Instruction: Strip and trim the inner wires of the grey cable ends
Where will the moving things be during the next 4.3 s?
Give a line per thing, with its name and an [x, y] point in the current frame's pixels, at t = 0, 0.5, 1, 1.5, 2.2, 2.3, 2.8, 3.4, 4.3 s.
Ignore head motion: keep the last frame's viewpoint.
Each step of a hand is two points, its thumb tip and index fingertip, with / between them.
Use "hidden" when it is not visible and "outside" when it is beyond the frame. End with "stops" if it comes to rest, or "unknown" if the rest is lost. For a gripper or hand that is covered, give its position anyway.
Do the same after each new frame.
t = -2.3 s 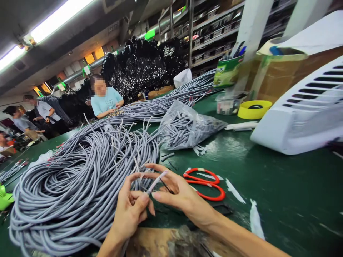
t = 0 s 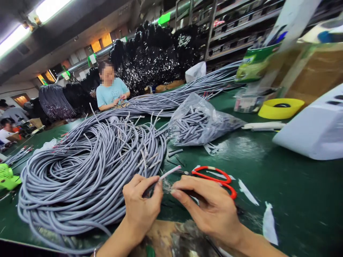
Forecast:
grey cable: [160, 179] [146, 184] [157, 181] [156, 183] [152, 183] [152, 183] [150, 183] [143, 180] [147, 175]
thin black stick: hidden hidden [174, 193] [175, 188] [189, 169] [183, 175] [177, 177] [180, 188] [186, 180]
left hand: [158, 181]/[163, 178] [145, 172]/[149, 175] [152, 175]/[155, 181] [154, 176]/[156, 183] [147, 170]/[148, 181] [148, 171]/[149, 182] [148, 170]/[150, 179] [137, 168]/[142, 177] [152, 183]/[138, 183]
right hand: [169, 187]/[168, 196] [161, 176]/[174, 168] [160, 181]/[154, 173] [159, 182]/[156, 182] [170, 164]/[169, 169] [164, 172]/[166, 167] [156, 181]/[156, 180] [163, 179]/[152, 173] [157, 179]/[153, 180]

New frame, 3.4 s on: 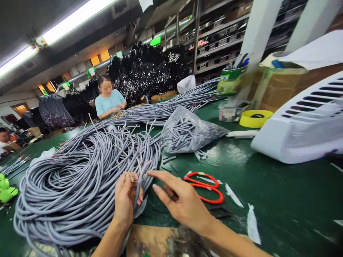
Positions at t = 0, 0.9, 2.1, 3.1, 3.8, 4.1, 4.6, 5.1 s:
grey cable: [139, 186] [142, 181] [140, 185] [147, 186] [151, 190] [148, 184] [152, 196] [152, 204]
thin black stick: [171, 193] [176, 185] hidden [183, 174] [181, 180] [181, 183] [179, 188] hidden
left hand: [133, 174]/[138, 183] [146, 188]/[135, 189] [141, 174]/[143, 182] [147, 188]/[149, 191] [146, 192]/[152, 190] [148, 190]/[149, 180] [163, 202]/[155, 211] [167, 224]/[149, 222]
right hand: [156, 185]/[147, 179] [151, 184]/[148, 186] [153, 181]/[152, 183] [169, 166]/[172, 164] [164, 184]/[163, 188] [163, 181]/[169, 187] [157, 182]/[155, 186] [160, 177]/[159, 181]

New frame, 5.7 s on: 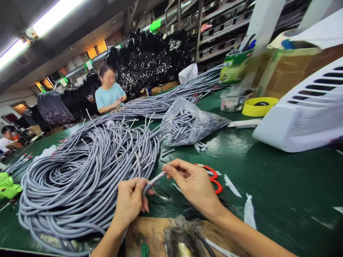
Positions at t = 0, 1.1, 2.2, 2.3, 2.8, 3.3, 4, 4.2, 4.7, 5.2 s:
grey cable: [150, 184] [150, 177] [155, 188] [164, 203] [157, 193] [149, 182] [138, 178] [133, 176] stops
black thread snips: [192, 213] [192, 213] [192, 213] [192, 213] [192, 213] [193, 206] [194, 199] [183, 186] [149, 174] [161, 177]
thin black stick: hidden [185, 190] [189, 188] [183, 178] [187, 175] hidden hidden hidden hidden hidden
left hand: [145, 177]/[155, 192] [154, 175]/[158, 184] [157, 186]/[163, 193] [167, 203]/[177, 206] [155, 195]/[160, 178] [147, 180]/[154, 179] [144, 180]/[143, 171] [140, 177]/[139, 175] [138, 173]/[137, 185] [140, 176]/[139, 181]
right hand: [160, 165]/[163, 174] [159, 172]/[157, 177] [164, 173]/[171, 188] [169, 162]/[174, 177] [168, 166]/[175, 179] [167, 184]/[167, 193] [201, 199]/[196, 204] [189, 183]/[179, 184] [145, 179]/[147, 174] [150, 175]/[151, 177]

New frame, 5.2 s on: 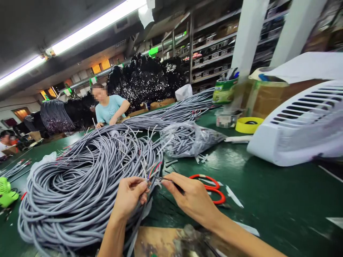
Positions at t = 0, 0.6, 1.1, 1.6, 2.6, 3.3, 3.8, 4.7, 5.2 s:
grey cable: [147, 183] [149, 187] [153, 189] [152, 186] [154, 193] [153, 186] [155, 191] [141, 182] [137, 192]
red-handled scissors: [205, 186] [205, 186] [205, 186] [205, 186] [205, 186] [205, 186] [205, 186] [197, 182] [179, 174]
black thread snips: [171, 184] [172, 175] [175, 177] [175, 176] [187, 199] [176, 186] [178, 180] [197, 213] [197, 213]
left hand: [154, 181]/[150, 187] [145, 183]/[149, 189] [136, 197]/[133, 199] [134, 177]/[138, 180] [156, 178]/[151, 188] [156, 182]/[158, 186] [165, 190]/[158, 182] [146, 184]/[151, 178] [146, 190]/[152, 187]
right hand: [162, 180]/[161, 184] [153, 171]/[165, 187] [159, 172]/[166, 186] [159, 170]/[162, 185] [170, 188]/[162, 190] [161, 180]/[166, 191] [159, 177]/[166, 188] [205, 187]/[196, 185] [172, 176]/[171, 175]

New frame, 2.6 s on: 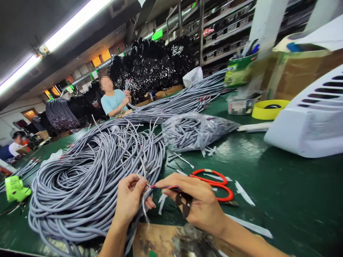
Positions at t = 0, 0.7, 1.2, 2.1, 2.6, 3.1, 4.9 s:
grey cable: [147, 193] [149, 185] [150, 190] [137, 180] [133, 190] [138, 192] hidden
red-handled scissors: [208, 183] [208, 183] [208, 183] [198, 179] [173, 174] [169, 198] [199, 196]
black thread snips: [182, 199] [173, 184] [176, 177] [198, 210] stops
left hand: [150, 177]/[148, 186] [152, 180]/[155, 183] [160, 189]/[155, 180] [142, 182]/[148, 176] [142, 188]/[148, 185] [140, 190]/[153, 198] unknown
right hand: [164, 188]/[155, 190] [156, 178]/[162, 189] [154, 175]/[163, 186] [208, 182]/[199, 181] [170, 173]/[169, 172] [157, 193]/[160, 192] [182, 182]/[188, 184]

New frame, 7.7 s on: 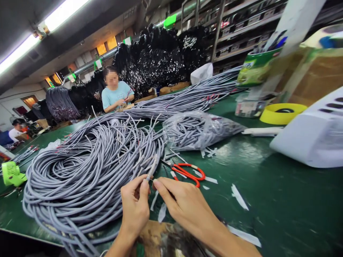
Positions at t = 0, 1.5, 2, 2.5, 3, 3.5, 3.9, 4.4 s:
thin black stick: hidden [170, 188] [171, 190] [172, 199] [173, 190] [174, 195] [172, 189] [175, 190]
left hand: [147, 179]/[153, 179] [146, 179]/[153, 180] [146, 179]/[154, 192] [148, 182]/[157, 182] [144, 180]/[152, 181] [149, 184]/[155, 180] [141, 181]/[147, 179] [147, 184]/[152, 177]
right hand: [155, 179]/[159, 197] [155, 177]/[154, 189] [155, 178]/[155, 193] [158, 184]/[152, 188] [158, 178]/[153, 185] [157, 181]/[150, 188] [156, 179]/[152, 187] [156, 180]/[153, 191]

